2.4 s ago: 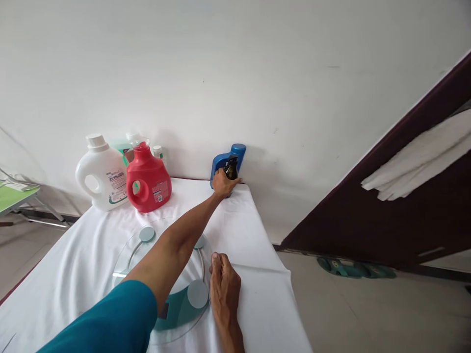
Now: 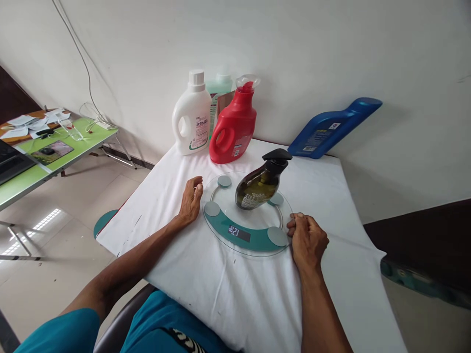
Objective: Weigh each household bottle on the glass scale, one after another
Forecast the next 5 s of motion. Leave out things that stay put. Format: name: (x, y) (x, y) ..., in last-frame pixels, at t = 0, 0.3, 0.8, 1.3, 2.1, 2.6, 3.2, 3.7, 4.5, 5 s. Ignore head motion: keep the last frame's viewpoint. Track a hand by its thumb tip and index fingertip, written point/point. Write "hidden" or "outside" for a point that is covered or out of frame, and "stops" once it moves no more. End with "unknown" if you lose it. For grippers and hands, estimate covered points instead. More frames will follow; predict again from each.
left hand: (199, 182)/(204, 179) (200, 182)/(204, 181) (201, 181)/(205, 182) (203, 182)/(207, 183) (203, 181)/(207, 182) (203, 181)/(207, 183) (204, 181)/(207, 182) (204, 181)/(207, 183) (235, 194)/(215, 163) (282, 196)/(264, 174)

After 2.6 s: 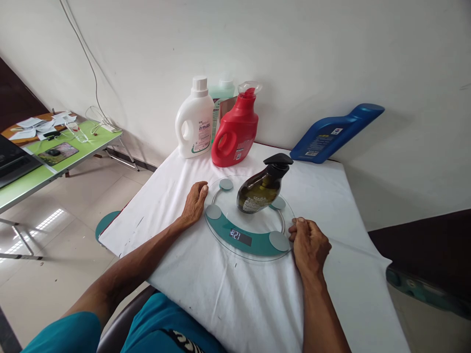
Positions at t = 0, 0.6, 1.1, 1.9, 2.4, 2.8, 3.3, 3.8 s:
dark olive pump bottle: (261, 188) (261, 188) (261, 188) (261, 188) (265, 185) (256, 180) (202, 147) (199, 149)
left hand: (205, 184)/(209, 186) (205, 184)/(209, 185) (205, 184)/(209, 186) (236, 197)/(217, 166) (283, 201)/(266, 178) (277, 187)/(256, 174) (214, 149)/(201, 143) (211, 150)/(199, 141)

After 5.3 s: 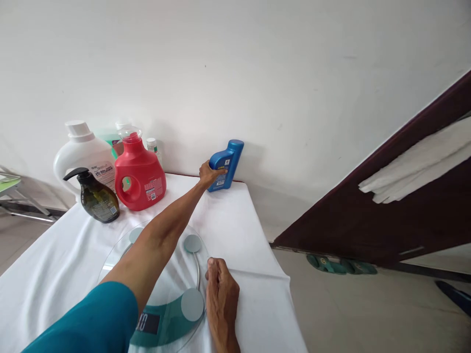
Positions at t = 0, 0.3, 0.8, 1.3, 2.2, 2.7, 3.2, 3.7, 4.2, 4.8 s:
blue motor oil bottle: (224, 168) (208, 170) (151, 231) (158, 235) (162, 233) stops
left hand: (228, 171)/(217, 165) (212, 173)/(201, 163) (135, 253)/(135, 226) (136, 264)/(142, 229) (84, 247)/(113, 234) (81, 247)/(114, 235) (81, 249)/(114, 238) (83, 247)/(114, 237) (88, 251)/(114, 236) (79, 262)/(107, 235)
right hand: (212, 259)/(206, 275) (211, 258)/(207, 274) (204, 260)/(202, 271) (202, 262)/(202, 270) (200, 267)/(201, 271) (199, 268)/(201, 272) (199, 268)/(201, 272) (199, 266)/(202, 272) stops

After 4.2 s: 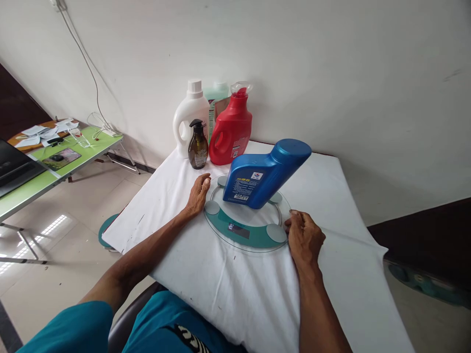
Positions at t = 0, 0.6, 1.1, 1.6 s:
blue motor oil bottle: (260, 177) (260, 177) (257, 179) (267, 139)
left hand: (207, 177)/(212, 175) (210, 179)/(213, 171) (265, 184)/(250, 164) (279, 136)/(257, 126)

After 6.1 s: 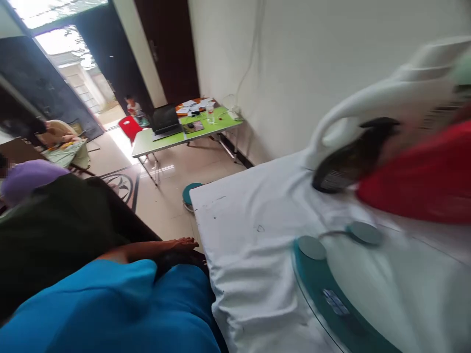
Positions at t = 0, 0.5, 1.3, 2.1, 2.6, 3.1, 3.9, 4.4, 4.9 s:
dark olive pump bottle: (352, 161) (352, 161) (349, 152) (432, 241) outside (466, 273) stops

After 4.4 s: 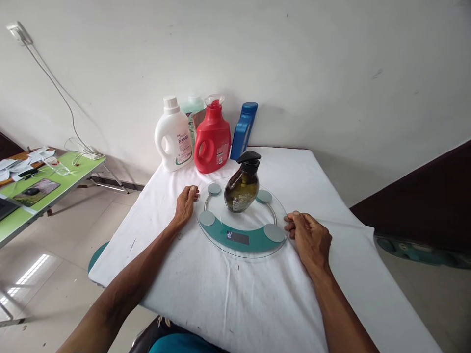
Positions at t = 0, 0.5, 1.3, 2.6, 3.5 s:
dark olive pump bottle: (242, 186) (242, 186) (242, 186) (244, 186) (279, 134)
left hand: (194, 184)/(198, 191) (195, 185)/(200, 192) (198, 187)/(198, 189) (256, 202)/(242, 179) (292, 142)/(279, 135)

